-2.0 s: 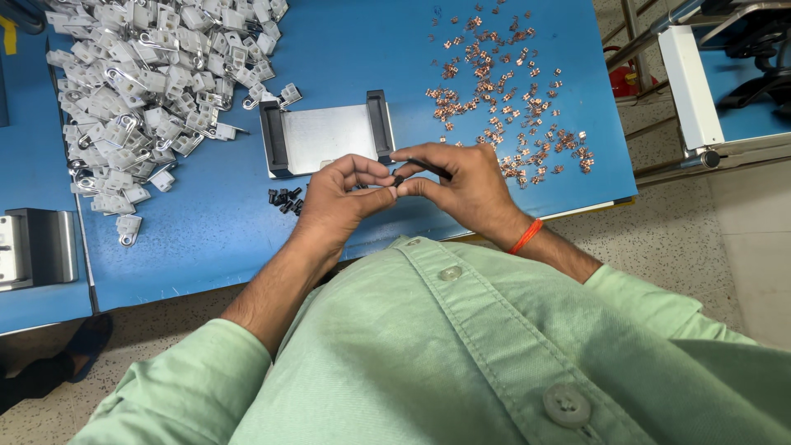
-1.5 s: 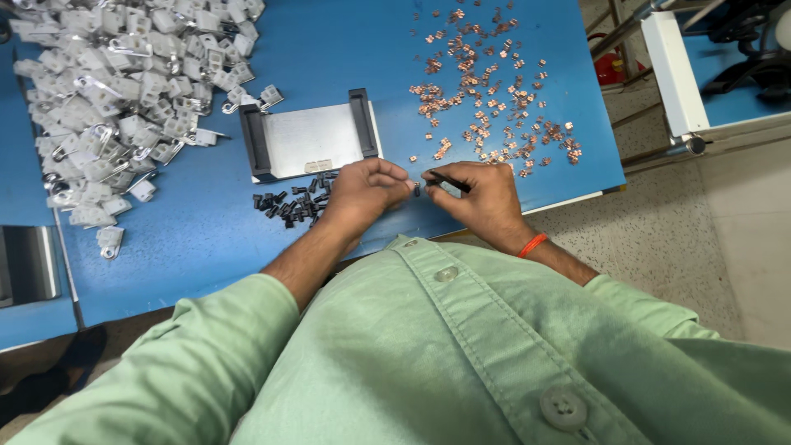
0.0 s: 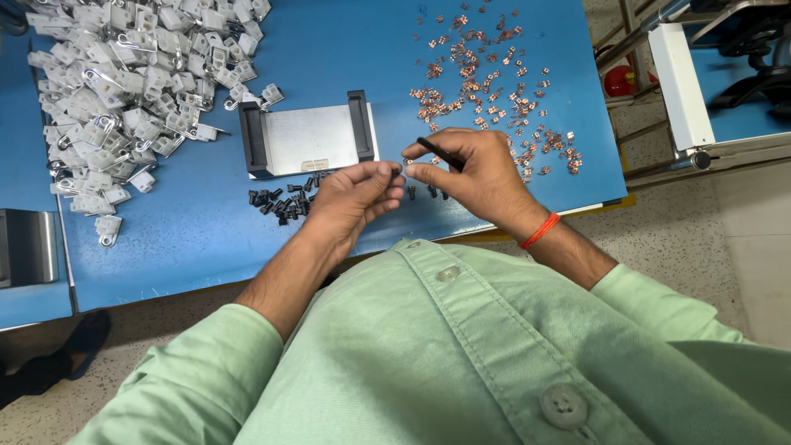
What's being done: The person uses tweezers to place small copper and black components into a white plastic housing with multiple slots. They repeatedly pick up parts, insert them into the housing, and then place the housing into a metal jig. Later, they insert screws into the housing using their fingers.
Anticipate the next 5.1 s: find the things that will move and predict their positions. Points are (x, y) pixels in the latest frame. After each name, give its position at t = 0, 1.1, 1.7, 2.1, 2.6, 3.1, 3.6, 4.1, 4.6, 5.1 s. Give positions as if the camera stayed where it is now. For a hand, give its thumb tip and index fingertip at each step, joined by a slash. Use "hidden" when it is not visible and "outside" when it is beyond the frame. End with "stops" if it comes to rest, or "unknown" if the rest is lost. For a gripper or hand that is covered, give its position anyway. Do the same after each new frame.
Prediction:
black tweezers: (441, 153) (431, 191) (434, 162) (409, 154) (445, 138) (443, 141) (446, 150) (434, 182) (433, 168) (436, 129)
small black plastic component: (400, 171) (407, 186) hidden hidden hidden hidden hidden hidden hidden (455, 190)
small black plastic component: hidden hidden hidden hidden (393, 171) (399, 168) (402, 168) (400, 174) (413, 172) (422, 170)
left hand: (387, 168)/(398, 171) (405, 184)/(412, 184) (345, 194)/(355, 184) (355, 197)/(367, 187) (396, 183)/(382, 156) (399, 178)/(380, 158) (406, 176)/(386, 155) (400, 182)/(385, 166) (358, 204)/(356, 182) (339, 198)/(350, 180)
right hand: (409, 174)/(408, 156) (420, 197)/(419, 179) (423, 172)/(425, 156) (404, 166)/(404, 154) (419, 157)/(412, 151) (412, 161)/(405, 155) (414, 164)/(405, 151) (414, 187)/(398, 164) (421, 183)/(415, 161) (430, 140)/(433, 125)

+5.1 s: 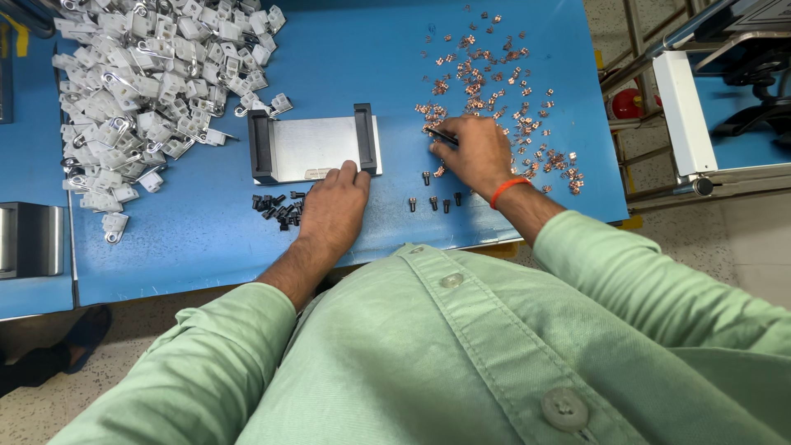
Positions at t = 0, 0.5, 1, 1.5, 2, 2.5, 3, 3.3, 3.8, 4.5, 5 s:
black tweezers: (442, 137) (483, 125) (445, 158) (504, 129) (464, 155) (486, 146) (446, 155) (459, 152) (473, 148) (487, 148) (506, 148)
left hand: (344, 202)/(356, 184) (367, 198)/(359, 191) (372, 193)/(374, 186) (370, 193)/(372, 188) (376, 190)/(377, 188) stops
right hand: (436, 147)/(439, 133) (466, 128)/(467, 132) (449, 183)/(440, 162) (487, 133)/(494, 133) (456, 174)/(459, 162) (465, 144)/(474, 162) (437, 175)/(442, 161) (451, 167)/(450, 155) (459, 169)/(458, 156) (465, 162)/(471, 157) (485, 152)/(485, 160)

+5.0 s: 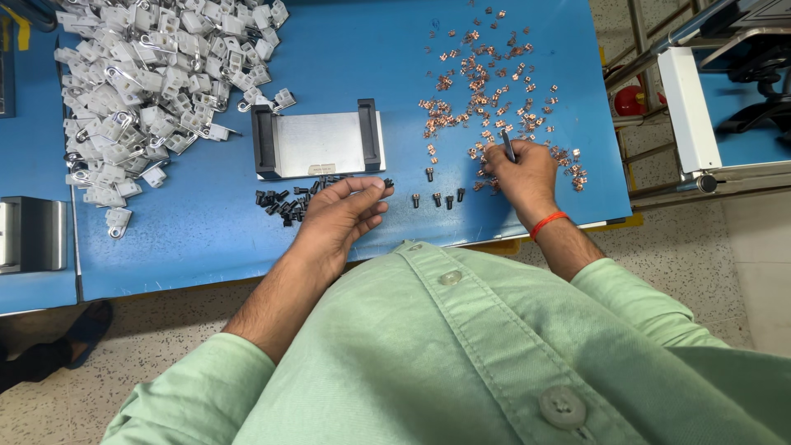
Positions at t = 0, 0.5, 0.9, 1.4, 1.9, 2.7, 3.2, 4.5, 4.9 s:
black tweezers: (508, 146) (442, 154) (446, 142) (434, 159) (426, 175) (440, 164) (393, 190) hidden hidden
left hand: (377, 186)/(382, 185) (379, 185)/(385, 181) (376, 183)/(382, 181) (384, 183)/(389, 182) (386, 188)/(384, 183) (249, 332)/(246, 323) outside outside outside
right hand: (487, 150)/(487, 158) (434, 167)/(435, 157) (411, 168)/(415, 154) (399, 186)/(403, 158) (398, 201)/(394, 157) (432, 165)/(438, 150) (323, 199)/(314, 175) outside outside

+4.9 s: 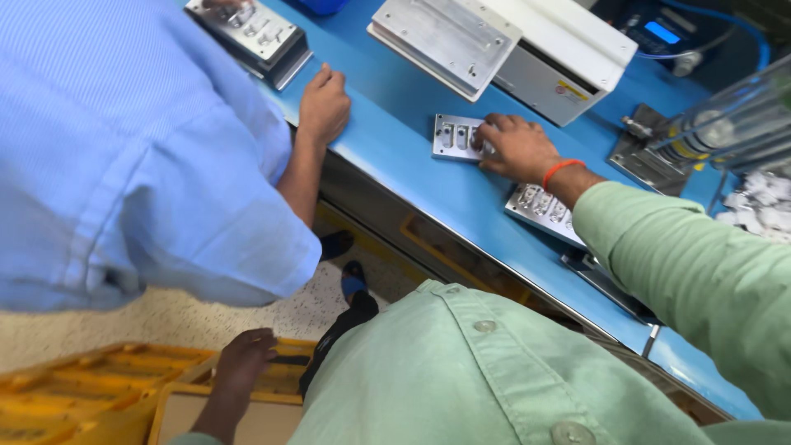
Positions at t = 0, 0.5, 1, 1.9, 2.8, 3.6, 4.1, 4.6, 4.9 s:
grey five-slot metal plate: (470, 140) (552, 172) (561, 177) (675, 235) stops
metal jig plate with white housings: (549, 213) (549, 213) (549, 213) (571, 225) (493, 6) outside outside (470, 9) (500, 2)
left hand: (269, 343)/(272, 334) (256, 339)/(258, 334) (284, 328)/(287, 325) (324, 345)/(322, 343) (331, 364)/(331, 362) (332, 352)/(332, 348) (331, 368)/(327, 366) (326, 355)/(323, 351) (330, 354)/(328, 350)
right hand: (482, 168)/(479, 144) (590, 197)/(556, 179) (582, 206)/(567, 182) (572, 245)/(588, 197) (486, 46)/(514, 9) (476, 43)/(503, 0) (470, 51)/outside (467, 61)/outside (486, 56)/outside

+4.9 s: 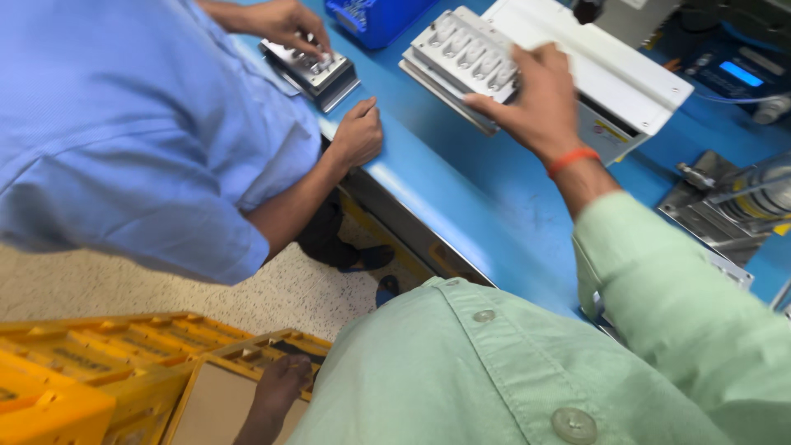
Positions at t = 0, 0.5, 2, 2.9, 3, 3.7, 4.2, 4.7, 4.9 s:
metal jig plate with white housings: (472, 57) (510, 113) stops
left hand: (305, 364)/(307, 361) (300, 370)/(303, 369) (291, 328)/(295, 324) (269, 279)/(272, 280) (266, 278)/(270, 279) (249, 310)/(254, 311) (269, 299)/(272, 301) (276, 268)/(278, 270) (271, 257)/(275, 258)
right hand: (467, 102)/(508, 48) outside (478, 284)/(496, 236) (447, 299)/(491, 231) (446, 301)/(491, 233) (450, 298)/(490, 229) (450, 303)/(494, 231) (457, 301)/(500, 232) (455, 294)/(498, 227)

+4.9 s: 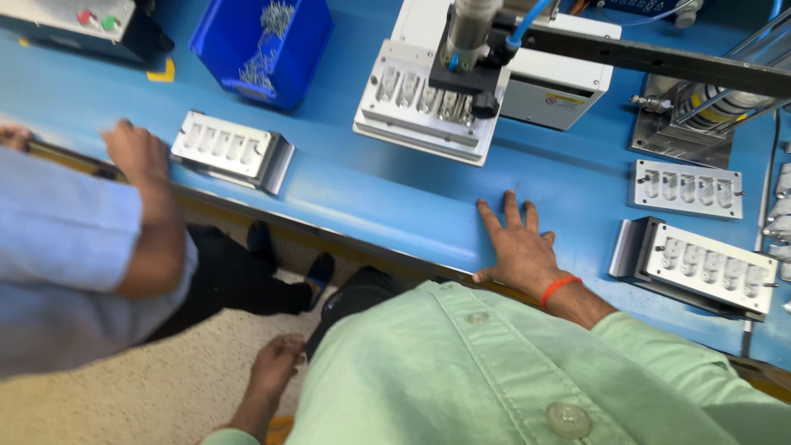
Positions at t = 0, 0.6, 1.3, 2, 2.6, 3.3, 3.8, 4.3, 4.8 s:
handful of silver screws: hidden hidden hidden hidden hidden (268, 57) (267, 54) (266, 51) (266, 24)
left hand: (298, 343)/(303, 341) (261, 320)/(266, 318) (265, 236)/(272, 232) (296, 181)/(304, 178) (275, 34)/(273, 14) (279, 71)/(278, 58) (270, 81)/(281, 67) (270, 61)/(275, 53) (257, 13)/(262, 10)
right hand: (477, 287)/(480, 201) (466, 290)/(479, 196) (463, 288)/(479, 190) (457, 282)/(472, 185) (456, 282)/(471, 186) (467, 267)/(472, 190) (466, 269)/(476, 188) (467, 278)/(479, 190) (457, 282)/(473, 189)

